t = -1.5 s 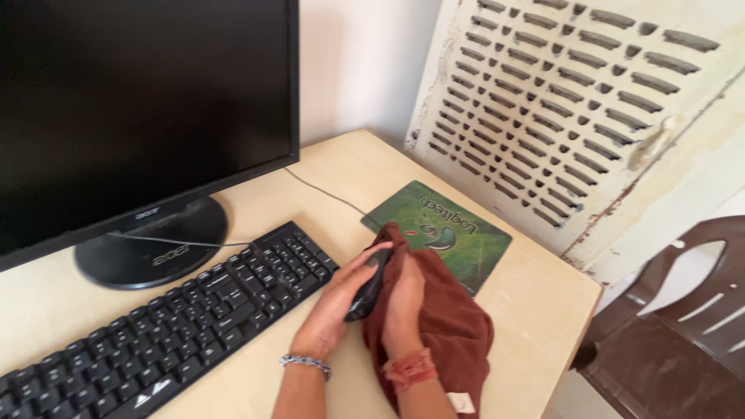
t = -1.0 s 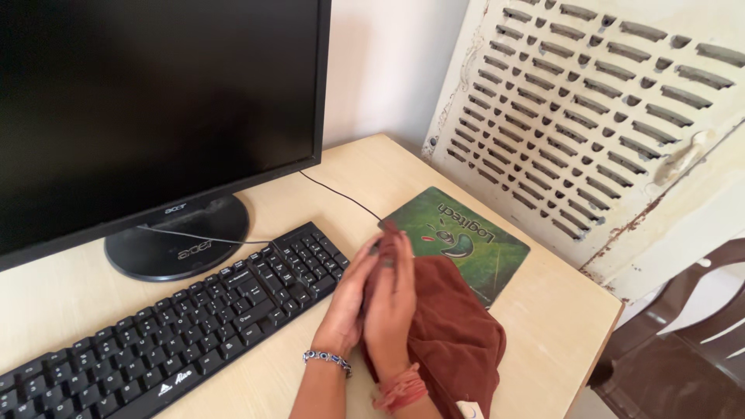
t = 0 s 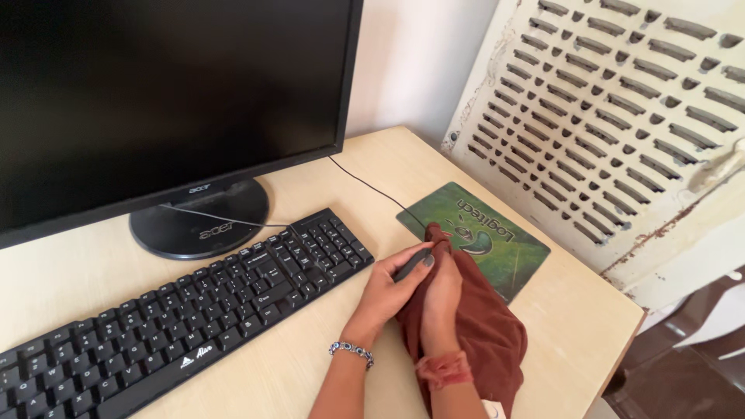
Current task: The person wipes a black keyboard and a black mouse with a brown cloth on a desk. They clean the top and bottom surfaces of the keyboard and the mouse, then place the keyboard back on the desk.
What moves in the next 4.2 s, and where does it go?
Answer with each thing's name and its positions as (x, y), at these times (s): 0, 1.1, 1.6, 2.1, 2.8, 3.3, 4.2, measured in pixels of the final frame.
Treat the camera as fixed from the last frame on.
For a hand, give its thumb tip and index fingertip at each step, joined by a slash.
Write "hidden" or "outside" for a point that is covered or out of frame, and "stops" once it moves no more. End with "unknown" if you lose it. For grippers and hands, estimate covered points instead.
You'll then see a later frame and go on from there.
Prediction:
black wired mouse: (412, 265) (367, 247) (375, 242) (390, 234) (313, 244) (371, 239) hidden
brown cloth: (477, 326) (446, 322) (451, 319) (450, 317) (437, 319) (456, 320) (451, 323)
left hand: (426, 262)/(428, 248) (357, 233)/(361, 218) (357, 233)/(368, 223) (394, 242)/(385, 220) (298, 226)/(306, 215) (362, 233)/(368, 223) (394, 247)/(390, 228)
right hand: (444, 245)/(429, 243) (377, 254)/(393, 225) (398, 247)/(385, 237) (414, 242)/(396, 227) (357, 274)/(355, 286) (394, 246)/(396, 225) (406, 247)/(397, 229)

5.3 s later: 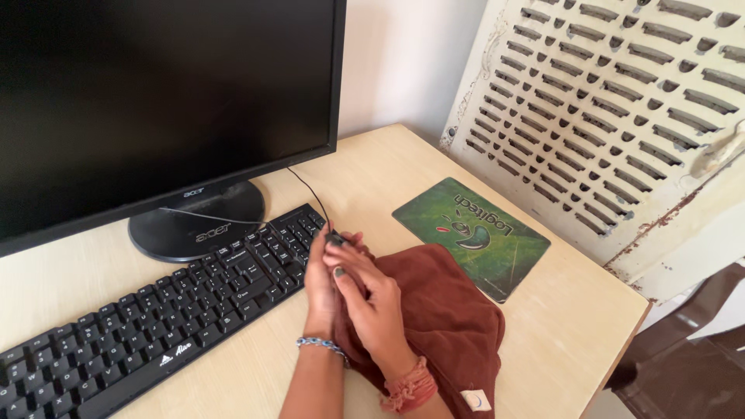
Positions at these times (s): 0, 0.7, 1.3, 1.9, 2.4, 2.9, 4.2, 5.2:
black wired mouse: (336, 251) (334, 261) (263, 301) (225, 314) (232, 308) (231, 309) (246, 311) (245, 329)
brown cloth: (440, 320) (441, 324) (401, 356) (342, 388) (345, 388) (354, 384) (364, 381) (362, 380)
left hand: (319, 233)/(343, 227) (305, 233)/(346, 227) (249, 281)/(284, 270) (194, 298)/(240, 299) (209, 298)/(245, 294) (211, 297)/(248, 298) (232, 300)/(263, 305) (239, 295)/(271, 302)
right hand: (343, 274)/(334, 259) (355, 267)/(363, 245) (278, 348)/(278, 308) (220, 369)/(222, 340) (226, 371)/(226, 344) (223, 362)/(227, 337) (235, 352)/(245, 336) (250, 335)/(256, 322)

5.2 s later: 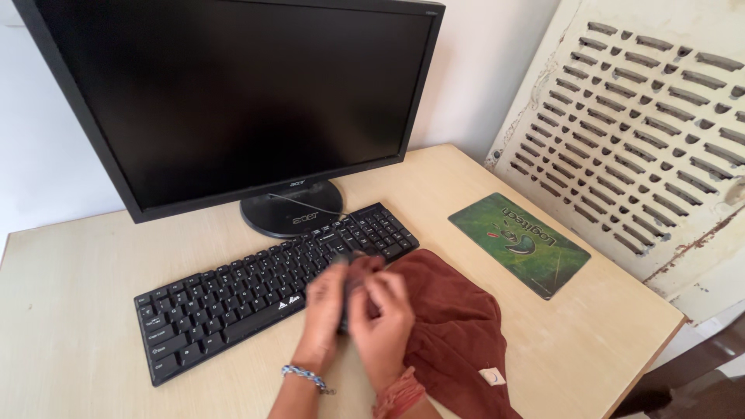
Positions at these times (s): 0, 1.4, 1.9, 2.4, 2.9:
black wired mouse: (346, 289) hidden hidden hidden (359, 301)
left hand: (344, 261)/(365, 271) (329, 263)/(351, 259) (322, 265)/(354, 257) (332, 265)/(356, 254) (353, 267)/(371, 260)
right hand: (361, 288)/(364, 279) (340, 294)/(345, 262) (338, 299)/(340, 265) (340, 303)/(335, 266) (380, 271)/(380, 249)

